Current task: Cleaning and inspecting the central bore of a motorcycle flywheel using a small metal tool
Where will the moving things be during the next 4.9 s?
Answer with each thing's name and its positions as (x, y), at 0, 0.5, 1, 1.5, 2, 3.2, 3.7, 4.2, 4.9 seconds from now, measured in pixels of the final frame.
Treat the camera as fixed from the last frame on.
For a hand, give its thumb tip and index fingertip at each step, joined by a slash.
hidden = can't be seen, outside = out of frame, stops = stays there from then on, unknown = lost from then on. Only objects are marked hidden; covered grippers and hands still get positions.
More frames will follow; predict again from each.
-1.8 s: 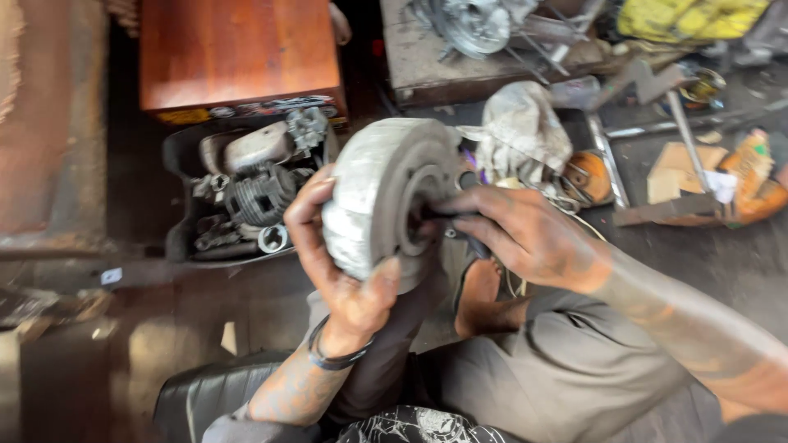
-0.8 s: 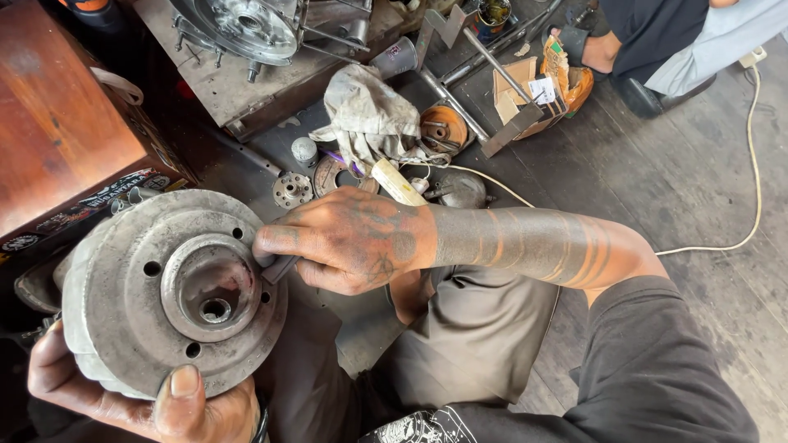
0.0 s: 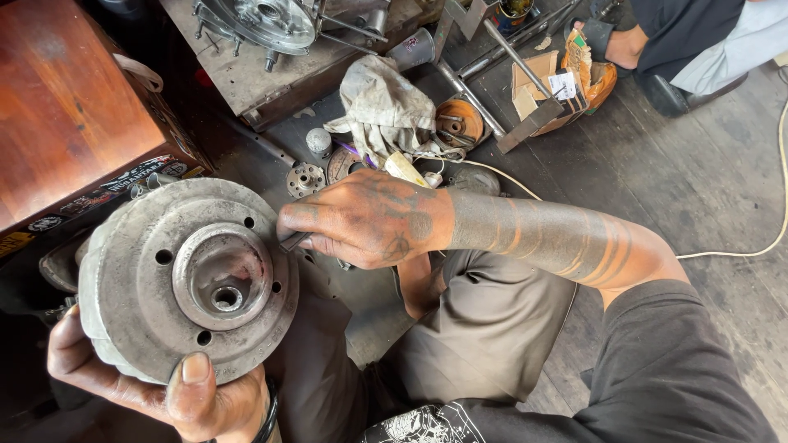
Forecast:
round finned metal engine part (flywheel): (190, 282) (189, 281) (186, 283) (186, 281) (173, 297) (197, 285) (198, 284) (197, 289) (131, 393)
small dark folded sandpaper: (294, 240) (296, 242) (299, 234) (311, 236) (303, 235) (321, 205) (346, 170) (306, 225) (316, 151)
left hand: (188, 357)/(87, 321) (187, 358)/(85, 323) (186, 357)/(80, 324) (184, 354)/(79, 320) (181, 363)/(91, 307) (218, 334)/(111, 295) (217, 337)/(115, 295) (211, 347)/(113, 305) outside
right hand: (306, 244)/(296, 233) (306, 240)/(304, 233) (312, 244)/(282, 226) (308, 263)/(291, 218) (305, 261)/(266, 235) (312, 204)/(287, 210) (343, 147)/(310, 173) (303, 227)/(295, 230) (307, 163)/(312, 159)

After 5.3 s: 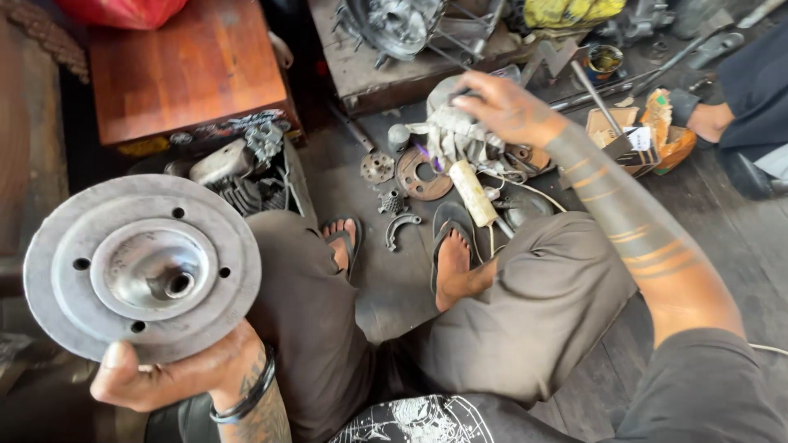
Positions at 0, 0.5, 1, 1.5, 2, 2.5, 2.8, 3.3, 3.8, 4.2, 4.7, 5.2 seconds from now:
round finned metal engine part (flywheel): (143, 268) (206, 274) (303, 219) (327, 199) (268, 261) (305, 195) (317, 153) (363, 173) (367, 162) (367, 167) stops
small dark folded sandpaper: (461, 94) (536, 116) (515, 112) (582, 124) (631, 132) (527, 43) (481, 49) (454, 68) (459, 74) (475, 81) stops
left hand: (130, 347)/(143, 355) (196, 350)/(207, 357) (271, 264)/(237, 227) (317, 223)/(287, 196) (350, 98)/(345, 84) (321, 182)/(298, 158) (284, 183)/(257, 140) (346, 206)/(310, 164) (345, 187)/(317, 154) (342, 196)/(313, 156) stops
right hand: (456, 105)/(455, 107) (529, 121)/(525, 120) (510, 123)/(508, 123) (600, 70)/(618, 67) (647, 113)/(653, 112) (515, 58)/(523, 35) (473, 65)/(471, 29) (451, 84)/(440, 54) (458, 87)/(446, 72) (458, 93)/(458, 64) (447, 96)/(444, 40) (447, 100)/(445, 39)

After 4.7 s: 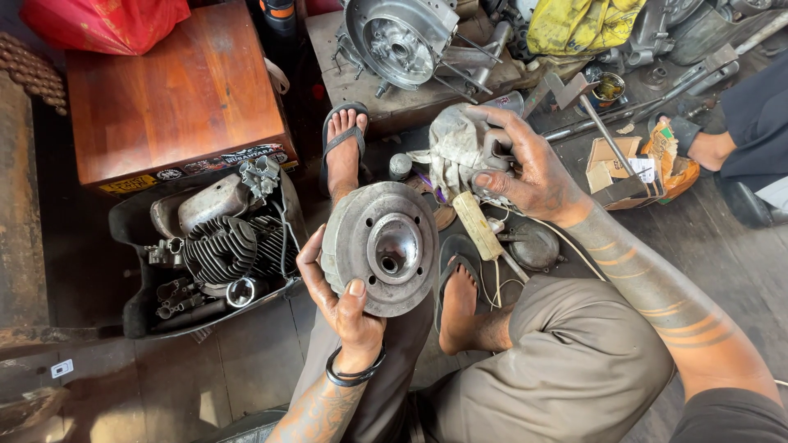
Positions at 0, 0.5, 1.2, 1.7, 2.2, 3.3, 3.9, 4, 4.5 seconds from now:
round finned metal engine part (flywheel): (380, 250) (382, 250) (386, 249) (387, 249) (389, 248) stops
small dark folded sandpaper: (497, 153) (500, 153) (533, 113) (535, 119) (531, 118) (472, 171) (476, 190) (477, 188) (477, 179)
left hand: (352, 285)/(317, 234) (354, 286)/(321, 234) (360, 284)/(327, 234) (362, 286)/(328, 235) (363, 283)/(331, 232) (366, 288)/(332, 237) (373, 285)/(338, 236) stops
right hand: (471, 175)/(467, 111) (471, 178)/(468, 110) (501, 157)/(560, 56) (514, 155)/(574, 55) (508, 154)/(565, 59) (473, 180)/(461, 170) (457, 218)/(454, 184) (458, 213)/(457, 184) (471, 189)/(460, 173)

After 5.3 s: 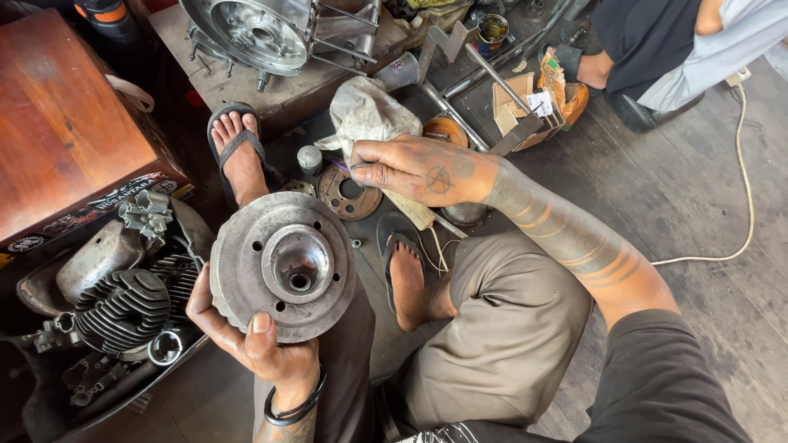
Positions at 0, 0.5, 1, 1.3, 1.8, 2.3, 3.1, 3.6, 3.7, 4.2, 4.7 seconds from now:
round finned metal engine part (flywheel): (283, 267) (278, 268) (279, 270) (279, 271) (272, 248) (269, 251) (269, 267) (266, 269) (265, 268) (268, 267) (271, 265)
small dark folded sandpaper: (359, 164) (411, 115) (327, 257) (330, 252) (335, 238) (323, 225) (329, 215) stops
left hand: (263, 318)/(213, 271) (255, 320)/(208, 274) (259, 320)/(207, 277) (258, 325)/(206, 282) (262, 298)/(196, 265) (255, 299)/(196, 275) (269, 321)/(197, 297) (262, 324)/(193, 299) (261, 325)/(191, 298) (266, 320)/(195, 299) (267, 319)/(199, 293)
right hand: (357, 177)/(371, 183) (414, 126)/(389, 129) (330, 280)/(327, 256) (331, 272)/(333, 250) (335, 257)/(345, 234) (321, 248)/(303, 214) (334, 227)/(316, 207) (335, 229)/(320, 208) (337, 231)/(322, 208) stops

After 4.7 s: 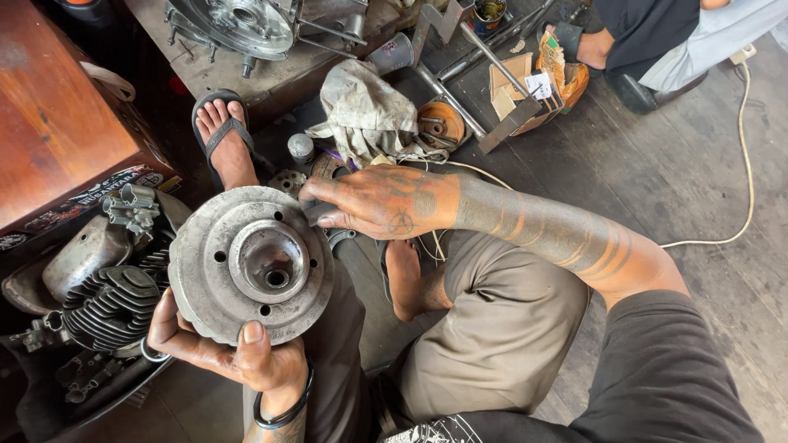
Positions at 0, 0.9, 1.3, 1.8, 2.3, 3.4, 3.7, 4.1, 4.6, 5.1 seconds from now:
small dark folded sandpaper: (319, 212) (322, 207) (329, 217) (326, 213) (329, 208) (292, 257) (298, 250) (297, 247) (317, 264) (308, 258)
left hand: (247, 323)/(175, 297) (246, 323)/(173, 299) (269, 320)/(188, 294) (271, 319)/(192, 292) (264, 317)/(191, 287) (266, 324)/(193, 291) (275, 321)/(199, 292) (271, 315)/(196, 283) (280, 318)/(206, 285) (265, 321)/(198, 285)
right hand: (322, 229)/(311, 205) (323, 224)/(310, 193) (338, 237)/(315, 204) (345, 221)/(316, 208) (338, 223)/(315, 199) (322, 262)/(305, 273) (336, 246)/(322, 265) (333, 261)/(314, 266) (352, 250)/(324, 264) (342, 255)/(316, 255)

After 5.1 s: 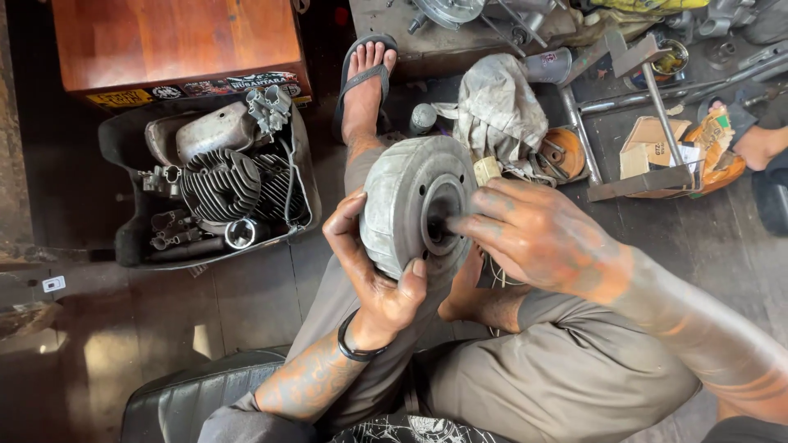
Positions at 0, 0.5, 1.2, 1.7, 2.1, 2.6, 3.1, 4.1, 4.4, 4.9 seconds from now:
small dark folded sandpaper: (446, 224) (446, 220) (437, 211) (442, 218) (435, 212) (436, 213) (439, 215) (432, 222) (433, 227) (432, 213)
left hand: (418, 264)/(364, 205) (418, 264)/(365, 206) (403, 251)/(345, 192) (412, 257)/(352, 197) (404, 247)/(348, 192) (409, 251)/(348, 191) (413, 253)/(353, 192) (405, 257)/(345, 193) stops
right hand: (478, 237)/(455, 225) (462, 230)/(452, 222) (458, 229)/(456, 232) (458, 231)/(462, 236) (453, 224)/(451, 229) (465, 238)/(465, 238) (455, 231)/(461, 231) (448, 232)/(453, 238) (447, 235)/(455, 241) (439, 237)/(452, 232)

